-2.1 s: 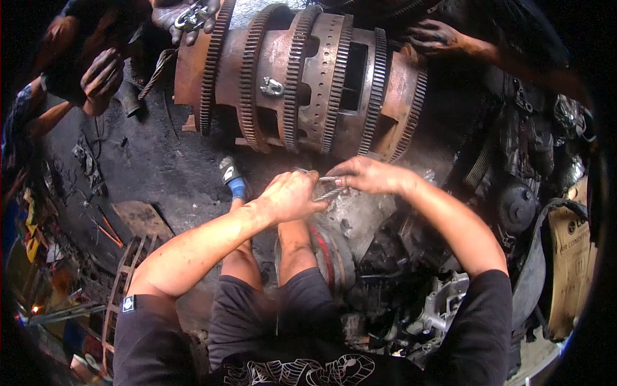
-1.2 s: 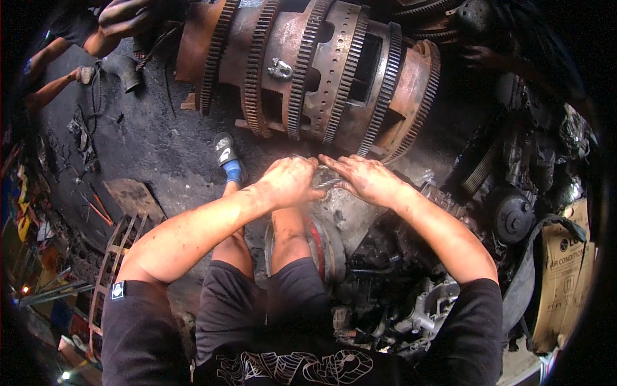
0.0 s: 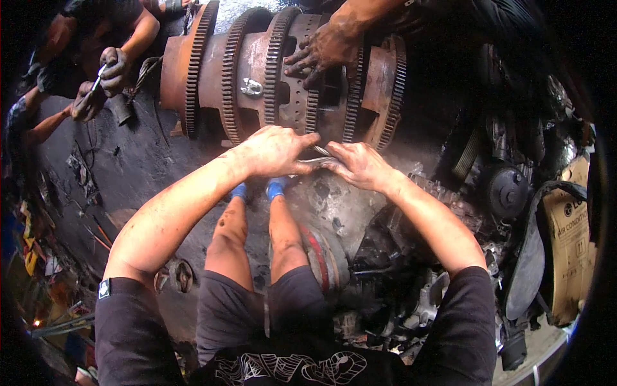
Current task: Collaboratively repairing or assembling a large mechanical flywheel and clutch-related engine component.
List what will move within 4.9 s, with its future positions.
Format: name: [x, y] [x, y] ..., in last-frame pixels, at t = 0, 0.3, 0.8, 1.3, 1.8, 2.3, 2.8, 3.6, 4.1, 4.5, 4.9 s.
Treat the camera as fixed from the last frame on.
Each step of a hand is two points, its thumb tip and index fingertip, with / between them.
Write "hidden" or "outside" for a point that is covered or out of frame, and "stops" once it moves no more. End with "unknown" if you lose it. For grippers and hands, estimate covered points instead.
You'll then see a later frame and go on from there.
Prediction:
steel wire rope: [321, 159] [325, 151] [325, 148] [325, 146] [326, 149] [334, 147] [337, 140] [335, 156] [330, 177] stops
left hand: [307, 169]/[304, 143] [314, 149]/[308, 133] [312, 152]/[319, 144] [314, 144]/[313, 132] [307, 142]/[308, 136] [315, 140]/[316, 135] [318, 131]/[317, 128] [315, 154]/[307, 156] [317, 176]/[314, 177] stops
right hand: [326, 167]/[329, 150] [322, 157]/[328, 141] [333, 170]/[340, 162] [317, 152]/[321, 137] [330, 159]/[337, 143] [337, 157]/[344, 146] [340, 149]/[347, 139] [339, 164]/[346, 146] [330, 184]/[332, 170] [333, 181]/[337, 170] [331, 183]/[333, 174]

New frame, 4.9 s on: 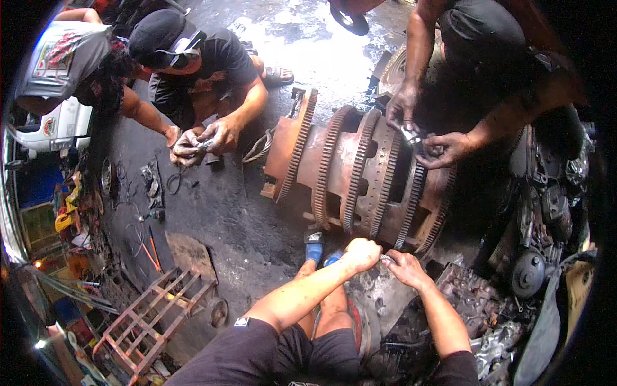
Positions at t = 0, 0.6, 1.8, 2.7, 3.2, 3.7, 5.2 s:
steel wire rope: [385, 260] [382, 260] [370, 219] [373, 226] [374, 227] [380, 229] [383, 236]
left hand: [376, 256]/[374, 255] [375, 254]/[371, 255] [359, 215]/[361, 206] [361, 220]/[362, 210] [361, 222]/[361, 213] [359, 251]/[367, 233] [359, 256]/[368, 237]
right hand: [384, 263]/[387, 256] [380, 262]/[384, 254] [372, 231]/[379, 210] [374, 232]/[380, 219] [374, 235]/[378, 219] [377, 239]/[381, 219] [383, 247]/[383, 227]

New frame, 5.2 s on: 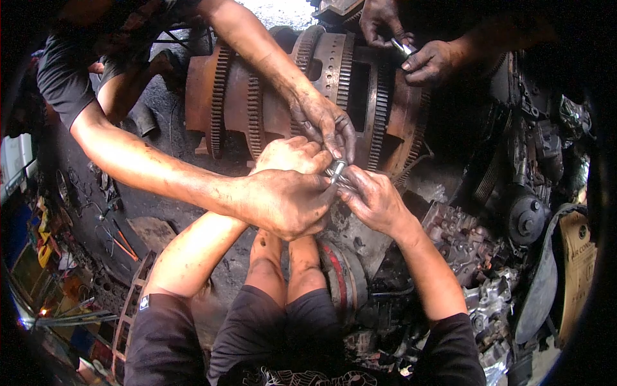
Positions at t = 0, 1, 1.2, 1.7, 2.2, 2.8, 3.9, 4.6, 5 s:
steel wire rope: [344, 182] [318, 180] [312, 173] [332, 179] [327, 180] [333, 179] [340, 190] [340, 185] [330, 181]
silver U-bolt: [336, 172] [336, 172] [336, 172] [336, 172] [336, 172] [336, 172] [332, 181] [330, 175] [320, 173]
left hand: [315, 217]/[323, 189] [311, 181]/[297, 159] [296, 170]/[298, 151] [314, 184]/[313, 160] [302, 187]/[308, 159] [304, 199]/[310, 174] [321, 181]/[325, 164] [320, 176]/[320, 164] [310, 175]/[312, 161]
right hand: [347, 196]/[343, 169] [318, 191]/[330, 181] [315, 184]/[326, 172] [334, 190]/[340, 173] [329, 187]/[337, 173] [318, 188]/[332, 157] [323, 202]/[339, 183] [322, 197]/[339, 176] [313, 191]/[331, 170]

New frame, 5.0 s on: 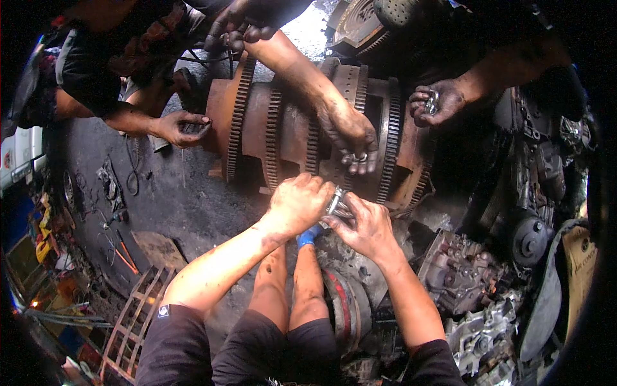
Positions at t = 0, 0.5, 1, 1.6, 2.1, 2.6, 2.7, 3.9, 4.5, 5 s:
steel wire rope: [343, 209] [342, 209] [347, 219] [360, 214] [356, 216] [376, 227] [375, 236] [365, 235] [352, 232] [359, 235]
silver U-bolt: [335, 202] [332, 206] [331, 215] [341, 211] [336, 215] [325, 228] [322, 250] [322, 240] hidden hidden
left hand: [325, 203]/[326, 190] [321, 206]/[322, 195] [321, 210]/[321, 204] [324, 206]/[321, 199] [326, 210]/[321, 203] [321, 232]/[318, 222] [312, 250]/[311, 245] [168, 283]/[175, 285] [228, 241]/[238, 247] [221, 255]/[216, 246]
right hand: [327, 219]/[345, 199] [329, 215]/[337, 193] [330, 202]/[335, 209] [342, 201]/[340, 209] [335, 192]/[329, 196] [320, 246]/[330, 216] [321, 260]/[327, 239] [322, 252]/[326, 239] [313, 247]/[318, 239] [313, 249]/[317, 241]

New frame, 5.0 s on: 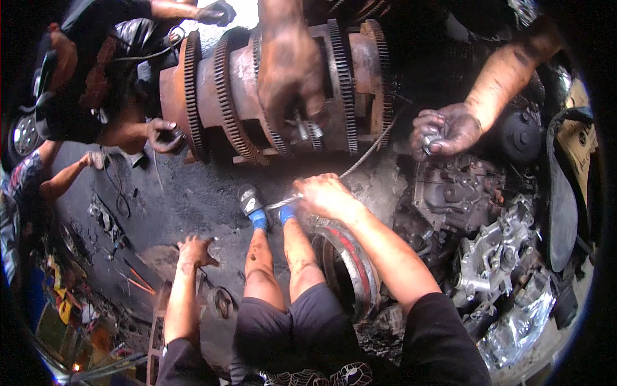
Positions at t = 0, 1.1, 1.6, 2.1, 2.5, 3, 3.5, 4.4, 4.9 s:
steel wire rope: [345, 174] [294, 152] [291, 141] [314, 156] [310, 156] [316, 157] [306, 170] [302, 178] [297, 185]
silver U-bolt: hidden [311, 151] [308, 140] [332, 155] [329, 155] [332, 156] [322, 168] [305, 173] [300, 184]
left hand: [221, 236]/[216, 230] [252, 153]/[243, 128] [187, 229]/[178, 213] [206, 283]/[201, 272] [210, 291]/[205, 281] [213, 294]/[207, 286] [210, 281]/[206, 273] [298, 191]/[288, 170] [291, 189]/[282, 179]
right hand: [304, 200]/[306, 191] [309, 160]/[311, 144] [306, 148]/[308, 137] [325, 163]/[326, 152] [321, 160]/[324, 148] [324, 161]/[326, 151] [318, 175]/[320, 164] [305, 177]/[305, 163] [304, 186]/[295, 155]

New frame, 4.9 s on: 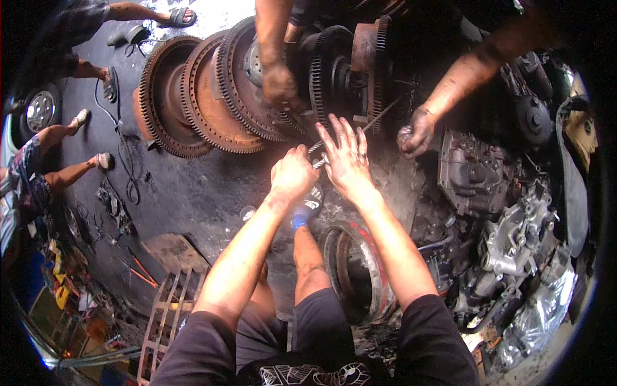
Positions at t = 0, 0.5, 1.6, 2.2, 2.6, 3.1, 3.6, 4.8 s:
steel wire rope: [321, 161] [329, 157] [332, 150] [337, 166] [362, 174] [412, 138] [374, 168] [370, 168]
silver U-bolt: [325, 157] [334, 149] [351, 135] [349, 152] [405, 142] [404, 151] [392, 147] [385, 173]
left hand: [315, 165]/[305, 155] [317, 161]/[307, 156] [318, 165]/[315, 162] [322, 183]/[318, 182] [330, 208]/[327, 200] [336, 175]/[348, 162] [303, 176]/[291, 180] [309, 136]/[322, 144]
right hand: [328, 161]/[323, 126] [338, 157]/[341, 144] [349, 137]/[355, 136] [359, 156]/[366, 155] [414, 144]/[414, 140] [411, 138]/[403, 145] [397, 139]/[388, 147] [388, 147]/[379, 160]

